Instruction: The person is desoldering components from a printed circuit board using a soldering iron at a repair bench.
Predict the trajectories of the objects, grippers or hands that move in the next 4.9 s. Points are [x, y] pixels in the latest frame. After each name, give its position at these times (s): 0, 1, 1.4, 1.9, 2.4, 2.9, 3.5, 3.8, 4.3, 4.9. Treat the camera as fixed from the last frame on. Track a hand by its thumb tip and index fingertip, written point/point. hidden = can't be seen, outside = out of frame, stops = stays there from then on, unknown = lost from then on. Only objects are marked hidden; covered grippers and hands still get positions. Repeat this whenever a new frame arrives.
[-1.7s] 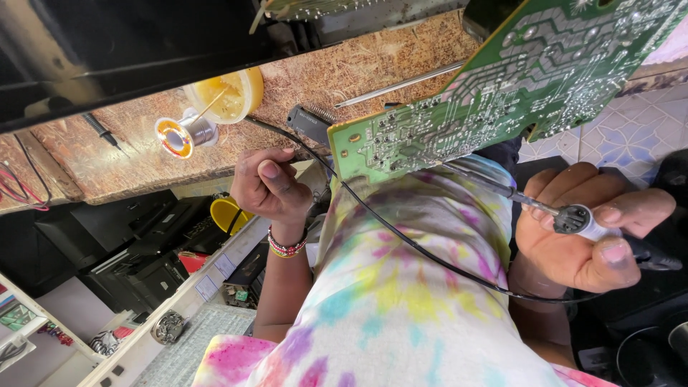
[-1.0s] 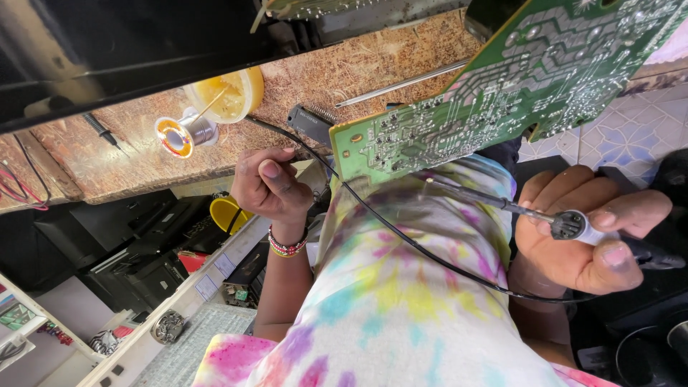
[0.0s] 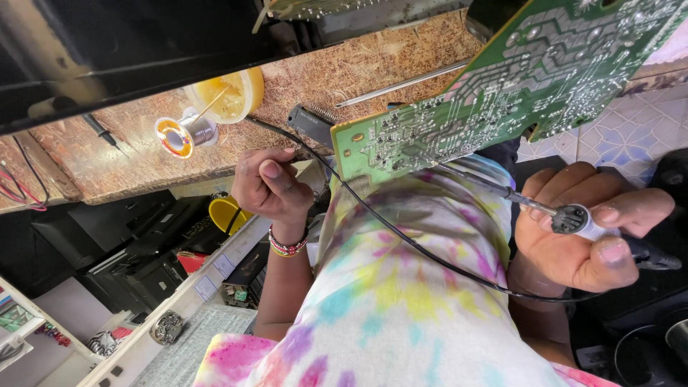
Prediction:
soldering iron: [568, 219] [576, 228] [577, 223] [578, 230] outside outside outside outside outside outside
right hand: [613, 244]/[603, 217] [620, 257]/[613, 231] [620, 250]/[611, 224] [625, 251]/[611, 230] outside outside outside outside outside outside

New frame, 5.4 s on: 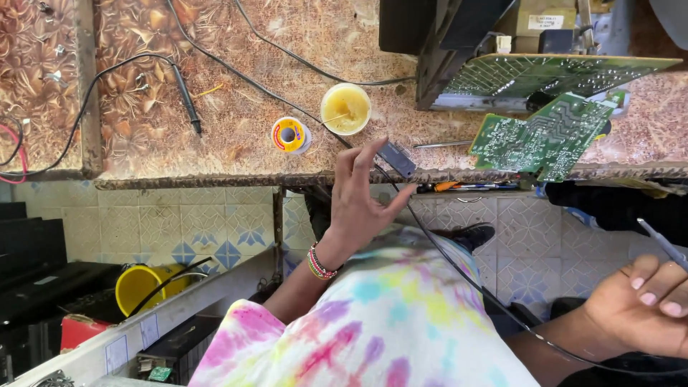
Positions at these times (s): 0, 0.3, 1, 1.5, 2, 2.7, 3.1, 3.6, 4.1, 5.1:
soldering iron: [679, 260] outside outside [687, 280] [673, 271] [666, 273] [675, 284] [670, 282] [673, 286] [591, 266]
black IC chip with silver back: [396, 160] [396, 160] [395, 160] [378, 165] [394, 125] [404, 106] [404, 103] [397, 112] [390, 122] [419, 116]
left hand: [413, 184]/[382, 140] [421, 187]/[380, 130] [412, 177]/[382, 133] [370, 172]/[366, 149] [363, 126]/[386, 143] [420, 137]/[383, 90] [422, 131]/[379, 84] [413, 133]/[390, 125] [394, 100]/[370, 105] [489, 188]/[461, 113]
right hand: outside/[670, 317] outside/[672, 312] outside outside/[660, 310] outside/[662, 327] outside/[664, 332] outside/[656, 330] outside/[653, 324] outside/[660, 341] [612, 279]/[610, 268]

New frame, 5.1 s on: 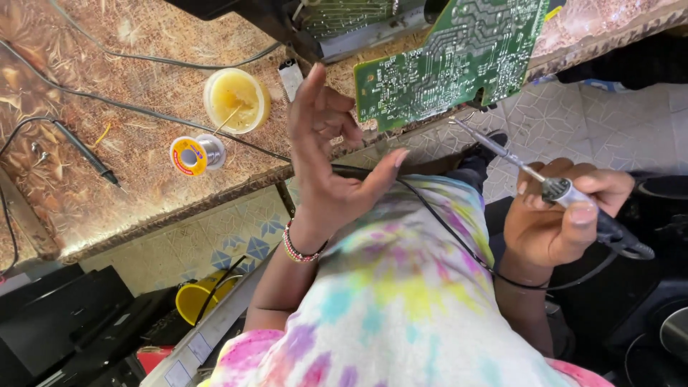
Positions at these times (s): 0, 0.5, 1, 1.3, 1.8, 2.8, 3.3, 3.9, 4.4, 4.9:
soldering iron: [556, 190] [548, 187] [543, 179] [538, 174] [537, 174] [537, 167] [538, 167] [539, 166] [537, 167] [544, 166]
green L-shaped circuit board: [462, 62] [453, 70] [456, 72] [456, 72] [455, 75] [454, 78] [455, 79] [453, 81] [453, 82] [453, 88]
left hand: [400, 144]/[316, 72] [414, 135]/[340, 107] [407, 137]/[335, 92] [406, 140]/[338, 97] [406, 142]/[345, 97] [407, 149]/[348, 106] [406, 153]/[346, 109] [407, 155]/[351, 112] [406, 155]/[340, 114] [400, 159]/[349, 125]
right hand: [581, 201]/[580, 185] [573, 202]/[570, 186] [567, 194]/[565, 177] [567, 187]/[562, 172] [565, 182]/[559, 168] [567, 174]/[555, 160] [567, 174]/[558, 159] [569, 172]/[559, 158] [565, 173]/[555, 158] [573, 170]/[564, 159]

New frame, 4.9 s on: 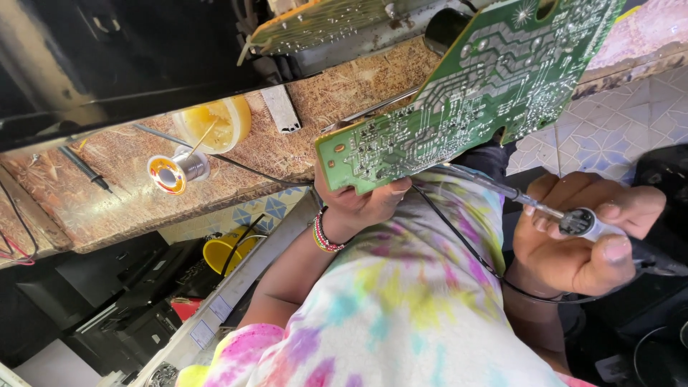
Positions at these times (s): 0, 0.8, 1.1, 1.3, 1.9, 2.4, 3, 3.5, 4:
soldering iron: [576, 221] [568, 240] [570, 247] [573, 247] outside [575, 255] [568, 253] [592, 262] [571, 255]
left hand: [403, 182]/[346, 138] [402, 185]/[349, 146] [403, 187]/[335, 142] [404, 187]/[338, 142] [395, 176]/[368, 186] [403, 186]/[358, 143] [409, 186]/[358, 145] [412, 185]/[347, 151] [410, 185]/[354, 145]
right hand: [613, 238]/[604, 216] [601, 265]/[603, 239] [602, 273]/[608, 246] [611, 275]/[603, 248] outside [616, 293]/[579, 242] [597, 281]/[593, 250] [633, 301]/[610, 258] [606, 289]/[592, 244]

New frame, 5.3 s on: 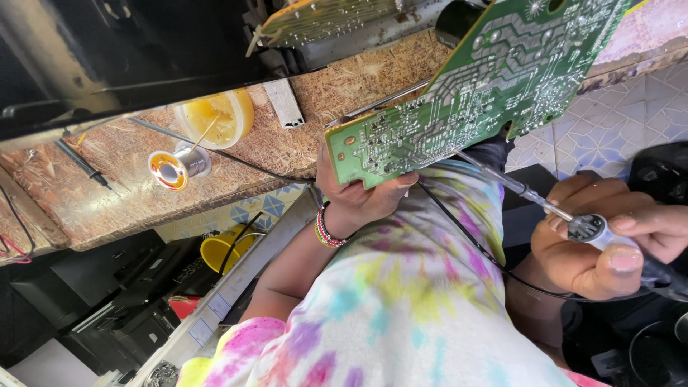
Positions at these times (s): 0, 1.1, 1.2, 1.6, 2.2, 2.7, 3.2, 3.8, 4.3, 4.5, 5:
soldering iron: [586, 228] [586, 225] [587, 226] [656, 212] [627, 223] [670, 257] [653, 207] [653, 194] [655, 193] [656, 198] [679, 230]
left hand: [410, 179]/[362, 167] [407, 182]/[355, 170] [409, 180]/[359, 163] [408, 180]/[354, 170] [406, 176]/[363, 139] [410, 179]/[358, 136] [408, 174]/[368, 140] [409, 176]/[368, 133] stops
right hand: [629, 254]/[620, 226] [630, 248]/[616, 222] [630, 248]/[620, 224] [686, 222]/[656, 209] [684, 258]/[608, 226] [685, 298]/[614, 261] outside/[630, 221] outside/[628, 210] [683, 199]/[625, 211] [685, 198]/[630, 215] outside/[646, 240]

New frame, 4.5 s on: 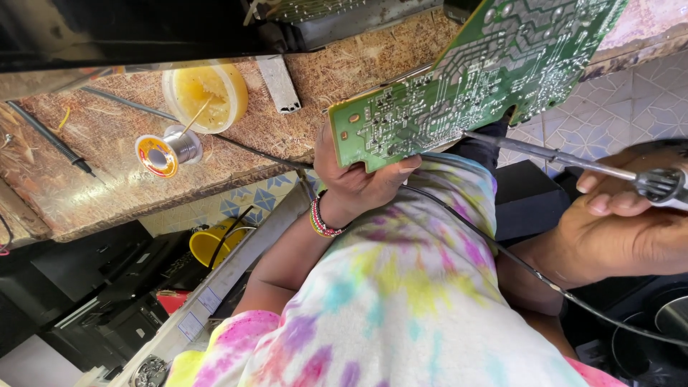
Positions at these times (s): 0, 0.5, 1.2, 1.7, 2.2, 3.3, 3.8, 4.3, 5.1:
soldering iron: [658, 185] [677, 218] outside [660, 201] [645, 212] [646, 220] [639, 218] [658, 222] [659, 209]
left hand: [413, 162]/[366, 115] [411, 161]/[367, 116] [410, 155]/[382, 125] [412, 155]/[371, 113] [412, 154]/[380, 118] [414, 158]/[379, 118] [412, 159]/[374, 112] [413, 159]/[377, 110] [413, 158]/[364, 101]
right hand: [687, 185]/[631, 202] outside/[645, 229] outside/[684, 173] outside/[658, 193] outside/[669, 203] [665, 227]/[670, 210] [674, 225]/[668, 205] outside/[652, 223] outside/[650, 226]

